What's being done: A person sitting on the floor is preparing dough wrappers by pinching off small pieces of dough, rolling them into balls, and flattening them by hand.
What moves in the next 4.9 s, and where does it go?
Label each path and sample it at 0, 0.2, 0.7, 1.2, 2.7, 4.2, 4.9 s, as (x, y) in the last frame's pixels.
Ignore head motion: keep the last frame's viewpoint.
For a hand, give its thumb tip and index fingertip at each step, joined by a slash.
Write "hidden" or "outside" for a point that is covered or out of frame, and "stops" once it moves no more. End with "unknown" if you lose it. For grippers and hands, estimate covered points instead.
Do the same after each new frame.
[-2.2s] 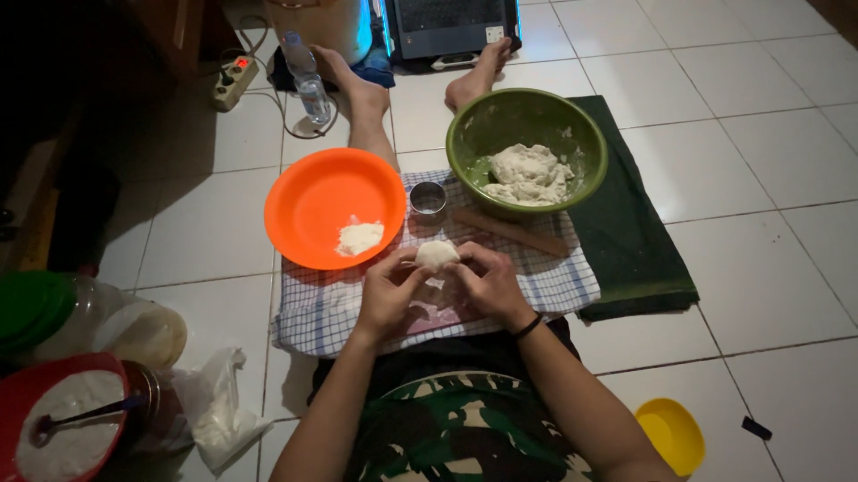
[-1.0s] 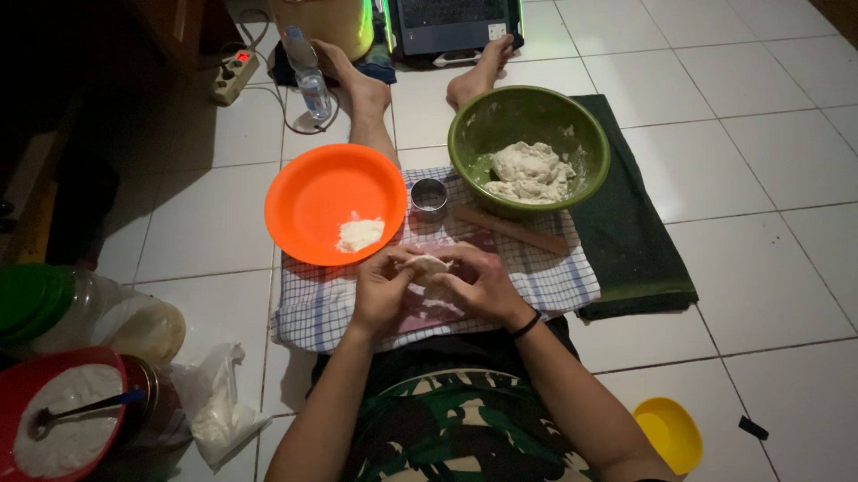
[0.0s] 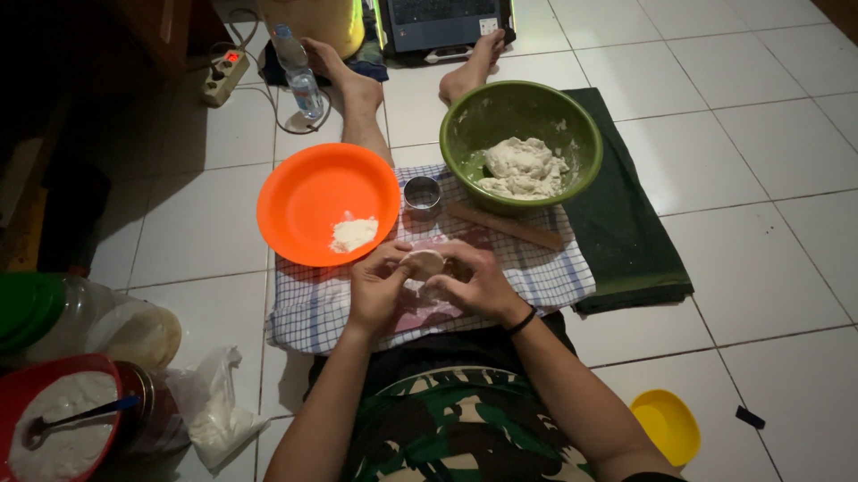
left hand: (424, 263)/(419, 261) (424, 258)/(421, 255) (435, 267)/(422, 233) (433, 266)/(422, 249) (429, 260)/(422, 236) (416, 255)/(410, 240) (420, 256)/(417, 254)
right hand: (424, 281)/(426, 258) (436, 273)/(433, 261) (436, 262)/(438, 259) (432, 272)/(436, 254) (433, 267)/(432, 255) (429, 266)/(426, 246) (421, 276)/(420, 247)

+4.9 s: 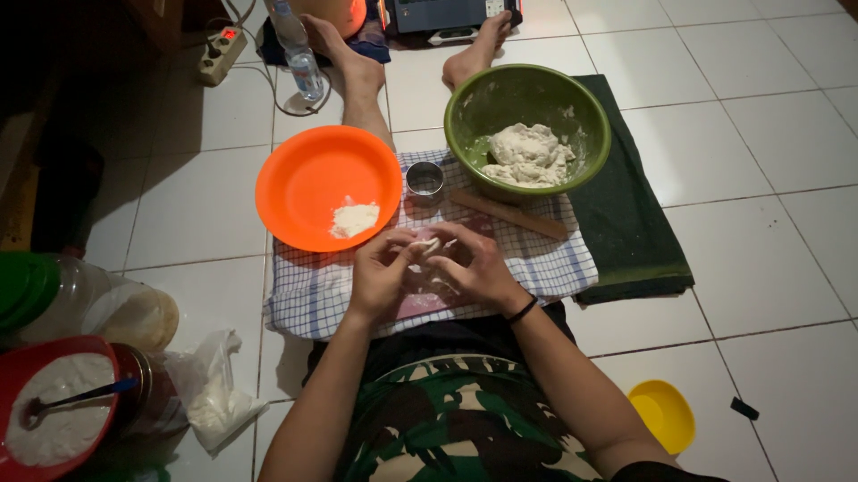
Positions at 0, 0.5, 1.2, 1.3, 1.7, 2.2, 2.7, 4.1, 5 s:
right hand: (424, 265)/(423, 234) (435, 259)/(431, 247) (433, 264)/(431, 251) (440, 254)/(436, 245) (440, 250)/(439, 239) (433, 257)/(436, 240) (428, 267)/(432, 247) (451, 249)/(447, 240) (438, 253)/(439, 239)

